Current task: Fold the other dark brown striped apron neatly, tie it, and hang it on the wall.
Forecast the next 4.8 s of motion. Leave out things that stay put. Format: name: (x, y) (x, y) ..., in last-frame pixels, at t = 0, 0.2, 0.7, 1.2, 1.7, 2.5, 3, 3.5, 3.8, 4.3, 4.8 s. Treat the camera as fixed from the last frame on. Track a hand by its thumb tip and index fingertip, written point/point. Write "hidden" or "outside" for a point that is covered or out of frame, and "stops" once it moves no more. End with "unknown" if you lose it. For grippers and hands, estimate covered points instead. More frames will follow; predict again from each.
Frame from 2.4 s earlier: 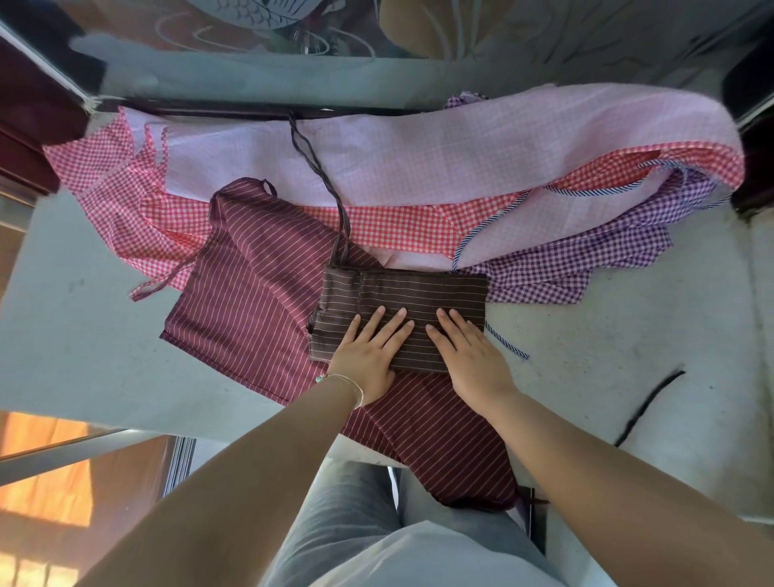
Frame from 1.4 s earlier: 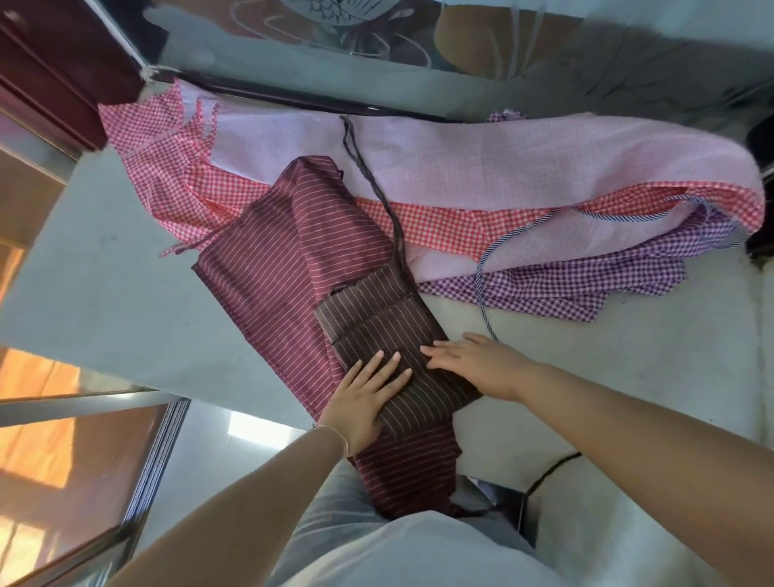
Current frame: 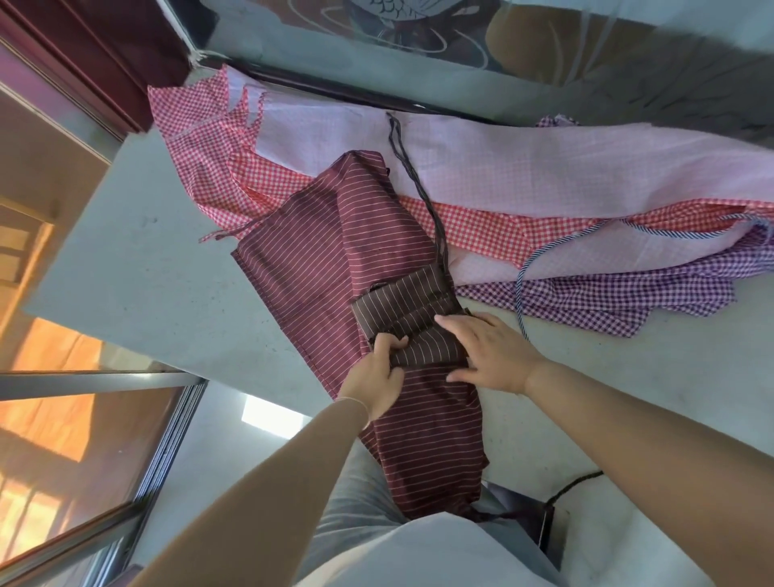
dark brown striped apron: (411, 321) (408, 314) (404, 299) (407, 290) (400, 300) (416, 224) (418, 139) (441, 173) (420, 140) (401, 138) outside
left hand: (396, 362)/(403, 340) (374, 337)/(384, 326) (399, 305)/(383, 272) (399, 300)/(389, 263) (405, 313)/(385, 270) (388, 248)/(394, 235) (365, 152)/(389, 95) (374, 170)/(405, 140) (363, 128)/(390, 90) (370, 135)/(395, 70) outside
right hand: (446, 369)/(439, 314) (437, 325)/(439, 296) (413, 272)/(440, 256) (417, 264)/(446, 271) (412, 279)/(441, 285) (417, 235)/(425, 195) (507, 53)/(495, 76) (554, 20)/outside (480, 91)/(444, 95) (459, 29)/(486, 82) (414, 53)/(390, 103)

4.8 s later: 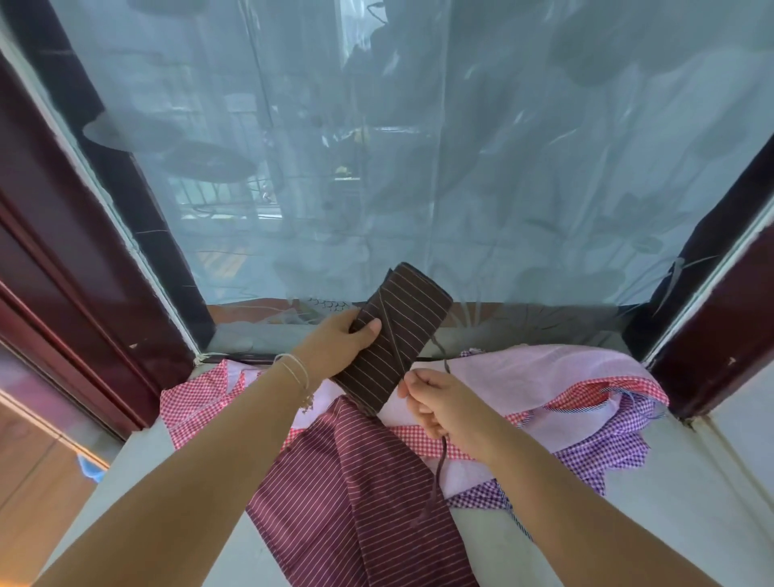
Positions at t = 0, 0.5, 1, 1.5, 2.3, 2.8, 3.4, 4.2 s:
dark brown striped apron: (393, 335) (423, 437) (412, 418) (416, 425) (364, 340) (398, 421) (401, 451) (400, 436)
left hand: (381, 318)/(385, 323) (442, 396)/(448, 387) (413, 392)/(412, 388) (425, 403)/(431, 378) (354, 320)/(337, 322) (406, 374)/(390, 371) (407, 416)/(396, 408) (394, 395)/(398, 381)
right hand: (404, 376)/(399, 402) (421, 335)/(438, 365) (453, 366)/(427, 356) (409, 356)/(395, 362) (413, 352)/(405, 349) (390, 344)/(380, 347) (394, 390)/(392, 383) (392, 379)/(395, 400)

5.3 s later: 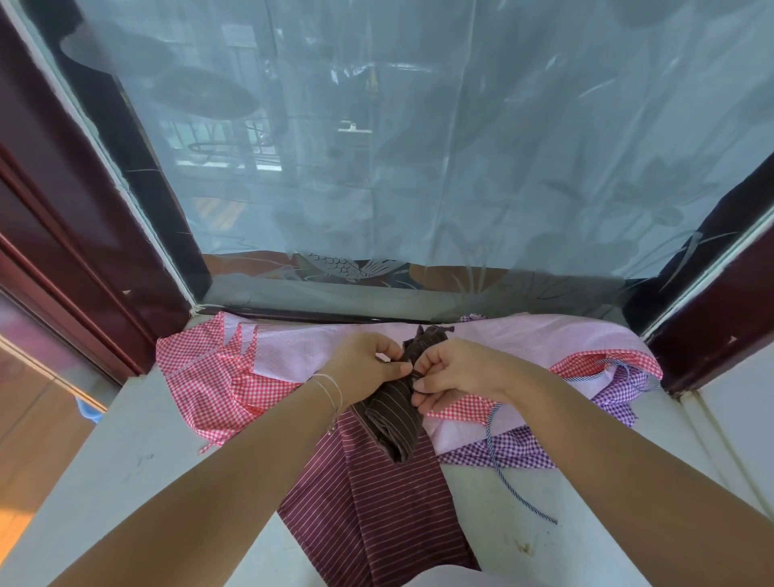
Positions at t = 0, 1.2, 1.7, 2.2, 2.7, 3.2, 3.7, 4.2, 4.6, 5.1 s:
dark brown striped apron: (397, 399) (418, 362) (419, 340) (423, 371) (434, 368) (435, 383) (468, 372) (517, 335) (629, 357) outside
left hand: (411, 364)/(403, 363) (413, 308)/(417, 309) (393, 304)/(394, 309) (422, 310)/(424, 307) (417, 323)/(420, 336) (435, 353)/(438, 351) (475, 313)/(470, 310) (488, 280)/(487, 291) (630, 328)/(587, 271) (713, 320)/outside
right hand: (414, 388)/(411, 381) (424, 323)/(437, 337) (459, 318)/(465, 343) (453, 296)/(457, 315) (412, 310)/(426, 301) (456, 299)/(433, 288) (479, 316)/(464, 314) (560, 319)/(550, 313) (666, 308)/(668, 327) outside

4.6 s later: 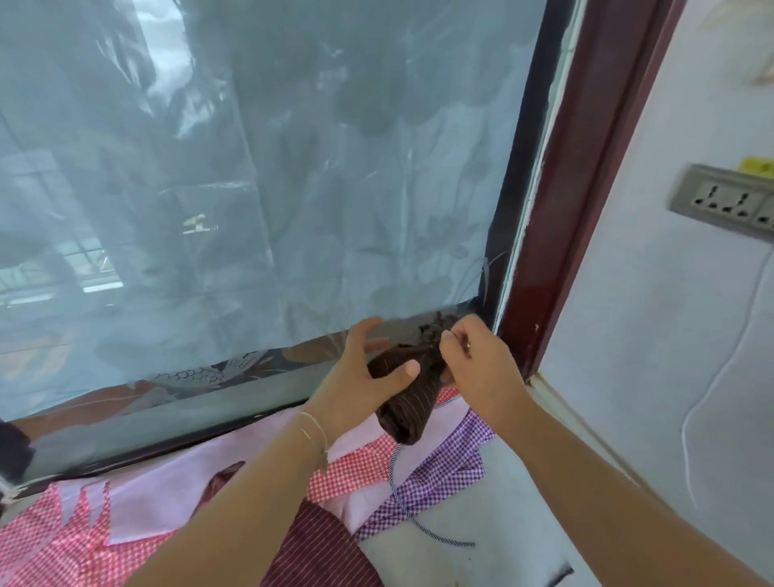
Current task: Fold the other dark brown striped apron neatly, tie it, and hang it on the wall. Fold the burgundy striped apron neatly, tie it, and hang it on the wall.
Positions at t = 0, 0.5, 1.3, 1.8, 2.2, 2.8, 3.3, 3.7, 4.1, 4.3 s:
dark brown striped apron: (416, 382) (547, 292) outside outside outside outside outside hidden hidden hidden
burgundy striped apron: (308, 545) (308, 545) (308, 545) (308, 545) (308, 545) (308, 545) (308, 545) (308, 545) outside outside
left hand: (415, 358)/(385, 320) (473, 330)/(498, 306) outside outside outside outside outside (442, 418)/(449, 414) (340, 580)/(315, 551) outside
right hand: (441, 332)/(446, 346) (580, 287)/(566, 276) outside outside outside outside outside (480, 383)/(484, 383) (425, 586)/(443, 552) outside/(432, 582)

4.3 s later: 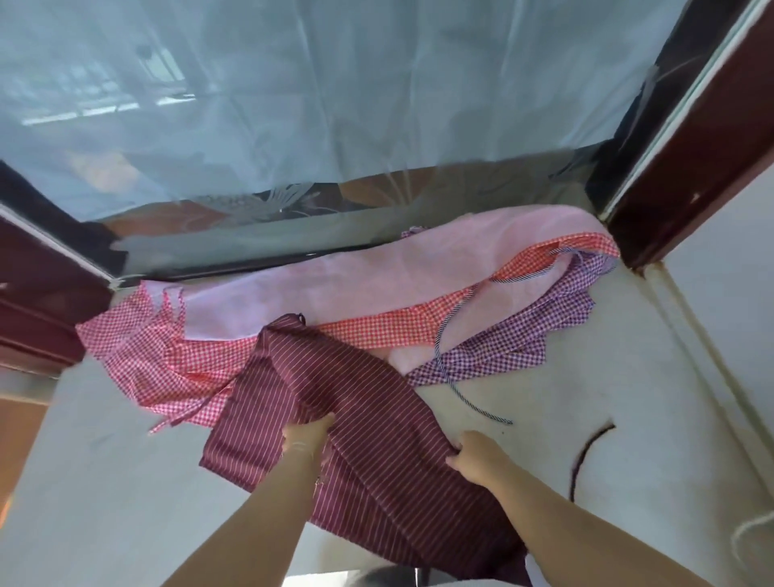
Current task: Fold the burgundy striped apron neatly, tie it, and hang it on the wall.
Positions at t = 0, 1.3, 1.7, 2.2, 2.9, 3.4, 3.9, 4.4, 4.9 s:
burgundy striped apron: (363, 445) (326, 420) (327, 405) (293, 289) (305, 279) (128, 356) (83, 410) (172, 334) (54, 409)
left hand: (339, 426)/(306, 426) (306, 453)/(318, 446) (335, 343)/(324, 332) (124, 176)/(150, 161) (102, 171)/(123, 157) outside outside/(285, 41) (274, 60)/(295, 65) (311, 73)/(303, 9)
right hand: (443, 451)/(453, 444) (422, 362)/(431, 354) (381, 368)/(383, 374) (524, 57)/(530, 66) (510, 35)/(510, 43) (257, 129)/(274, 149) (308, 255)/(299, 261) (334, 43)/(346, 65) (261, 20)/outside

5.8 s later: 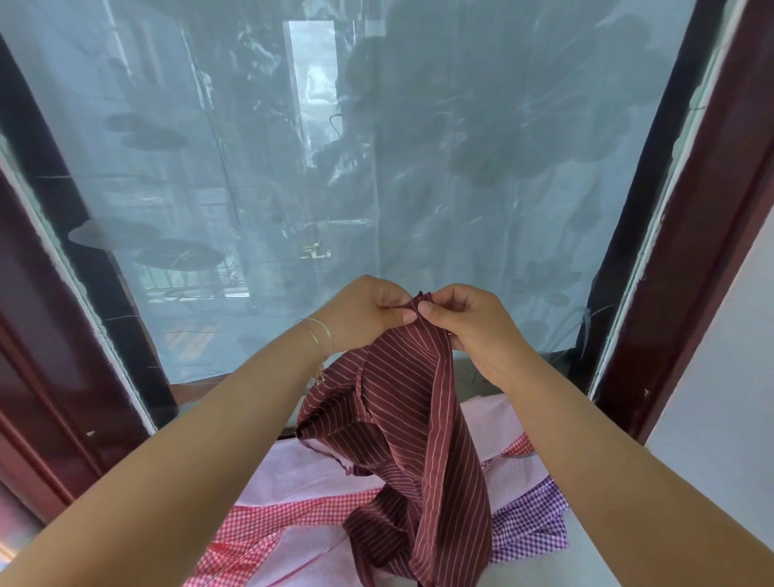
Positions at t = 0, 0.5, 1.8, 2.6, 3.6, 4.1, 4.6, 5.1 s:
burgundy striped apron: (414, 436) (431, 412) (446, 376) (409, 392) (433, 416) (411, 357) (380, 510) outside
left hand: (415, 312)/(416, 320) (389, 309)/(372, 304) (356, 238)/(339, 204) (446, 220)/(435, 233) (266, 285)/(258, 311) (256, 336)/(267, 331) (227, 526)/(234, 550) outside
right hand: (417, 306)/(420, 304) (453, 246)/(453, 243) (576, 191)/(571, 198) (447, 216)/(441, 215) (489, 390)/(491, 402) (493, 322)/(495, 325) (461, 563)/(453, 563) outside

